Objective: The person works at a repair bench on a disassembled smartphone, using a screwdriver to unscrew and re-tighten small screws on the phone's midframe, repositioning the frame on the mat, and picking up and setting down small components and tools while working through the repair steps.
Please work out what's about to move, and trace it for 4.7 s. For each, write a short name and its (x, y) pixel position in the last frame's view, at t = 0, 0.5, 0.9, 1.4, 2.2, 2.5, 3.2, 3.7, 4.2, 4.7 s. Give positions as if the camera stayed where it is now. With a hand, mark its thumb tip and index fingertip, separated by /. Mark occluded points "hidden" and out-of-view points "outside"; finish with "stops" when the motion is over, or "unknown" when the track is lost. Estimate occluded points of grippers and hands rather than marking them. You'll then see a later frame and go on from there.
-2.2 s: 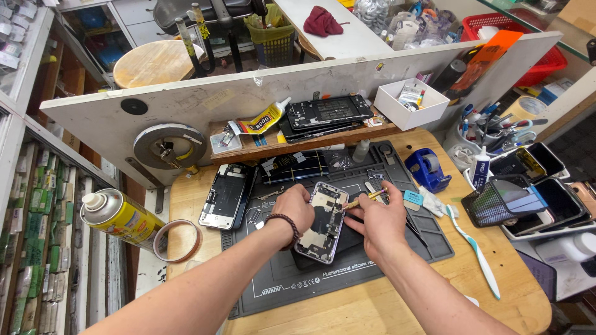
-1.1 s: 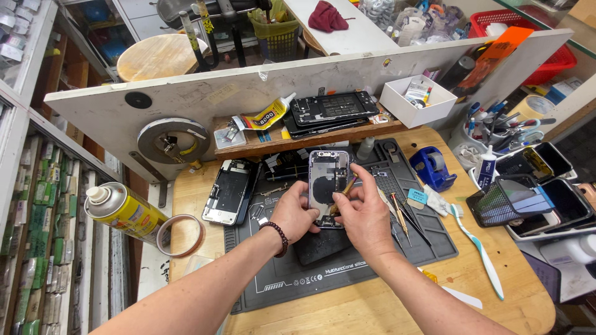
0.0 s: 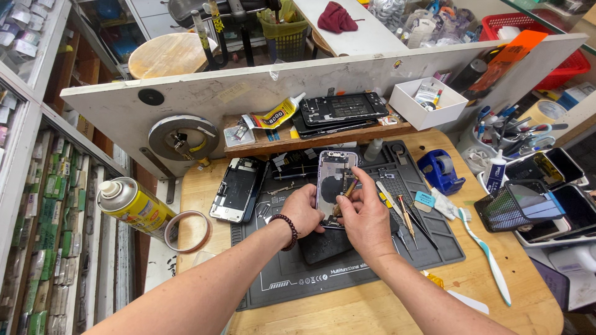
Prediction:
gold precision screwdriver: (346, 195) (345, 196) (343, 195) (343, 196) (344, 192) (344, 193) (335, 196) stops
right hand: (339, 200)/(353, 168) (338, 200)/(353, 168) (334, 201)/(350, 167) (334, 200)/(349, 167) (334, 201)/(349, 168) (335, 201)/(348, 168) (329, 201)/(332, 170) stops

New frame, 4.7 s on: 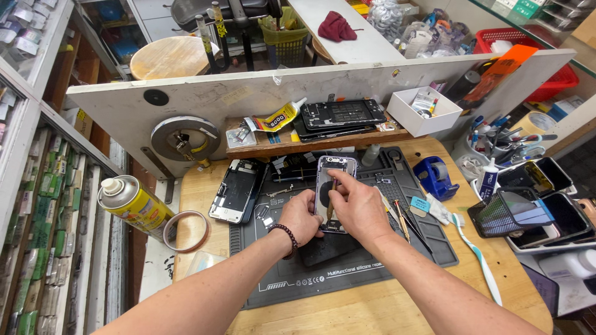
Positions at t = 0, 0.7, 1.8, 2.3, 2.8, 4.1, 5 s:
right hand: (330, 194)/(330, 172) (324, 192)/(324, 174) (327, 198)/(328, 177) (321, 203)/(324, 175) (320, 199)/(322, 178) (321, 198)/(320, 178) (324, 197)/(326, 176)

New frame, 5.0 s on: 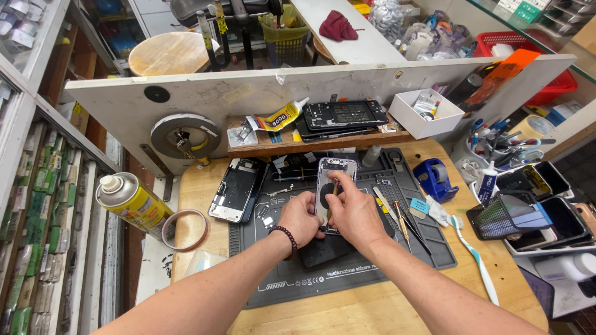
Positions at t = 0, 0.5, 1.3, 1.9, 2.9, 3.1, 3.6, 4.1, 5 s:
gold precision screwdriver: (332, 198) (328, 199) (326, 200) (321, 201) (320, 200) (321, 203) (422, 204) hidden hidden
right hand: (327, 198)/(329, 177) (327, 198)/(327, 175) (327, 197)/(324, 177) (325, 200)/(325, 178) (317, 201)/(323, 179) (324, 203)/(322, 179) (413, 201)/(431, 181) (393, 219)/(395, 212) (401, 220)/(396, 220)

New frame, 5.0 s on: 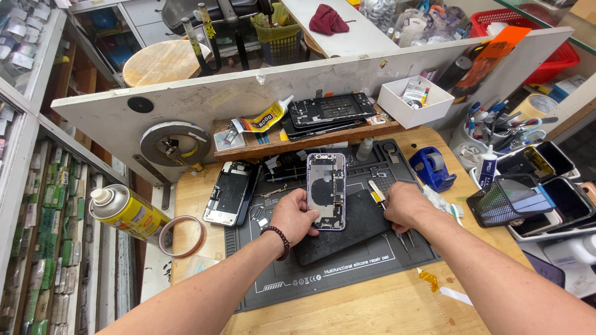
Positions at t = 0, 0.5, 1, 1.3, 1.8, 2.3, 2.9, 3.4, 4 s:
slim silver precision screwdriver: (400, 238) (398, 231) (358, 187) (320, 195) (316, 196) (313, 194) stops
right hand: (393, 213)/(387, 214) (390, 217)/(386, 214) (363, 173)/(366, 165) (321, 184)/(324, 159) (316, 186)/(317, 163) (313, 184)/(314, 161) (315, 187)/(314, 160) (314, 188)/(313, 162) (312, 191)/(314, 165)

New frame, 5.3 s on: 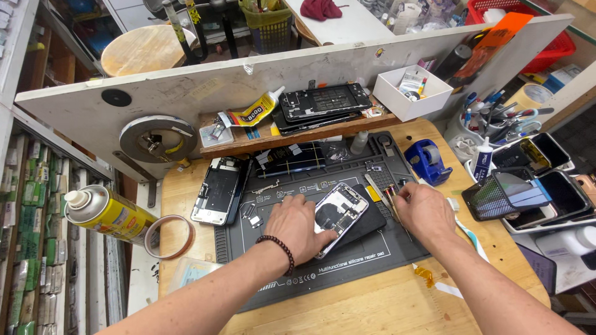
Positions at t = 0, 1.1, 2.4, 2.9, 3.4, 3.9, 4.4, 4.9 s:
slim silver precision screwdriver: (405, 193) (384, 208) stops
black rectangular pad: (353, 223) (332, 232) (330, 238) (327, 234) (347, 219) stops
left hand: (332, 238)/(309, 217) (317, 261)/(293, 212) (308, 241)/(297, 205) (317, 225)/(314, 212) (326, 230)/(326, 217) (336, 234)/(340, 221) (336, 230)/(340, 226) (333, 231)/(337, 228)
right hand: (397, 199)/(403, 198) (358, 207)/(373, 204) (353, 202)/(371, 191) (346, 221)/(370, 191) (348, 230)/(352, 212) (349, 231)/(349, 221) (348, 231)/(349, 224) (347, 229)/(349, 229)

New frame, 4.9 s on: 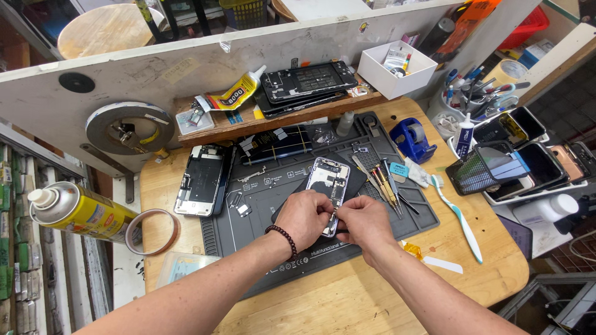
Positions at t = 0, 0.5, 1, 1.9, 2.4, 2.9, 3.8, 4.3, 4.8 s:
gold precision screwdriver: (386, 187) (386, 187) (381, 190) (371, 194) (369, 195) (369, 194) (371, 194) (381, 200) (386, 196)
right hand: (339, 211)/(340, 211) (357, 192)/(360, 191) (377, 178)/(389, 175) (356, 190)/(357, 190) (353, 191)/(356, 189) (352, 192)/(356, 191) (352, 193)/(357, 193) (356, 193)/(358, 194) (361, 188)/(364, 190)

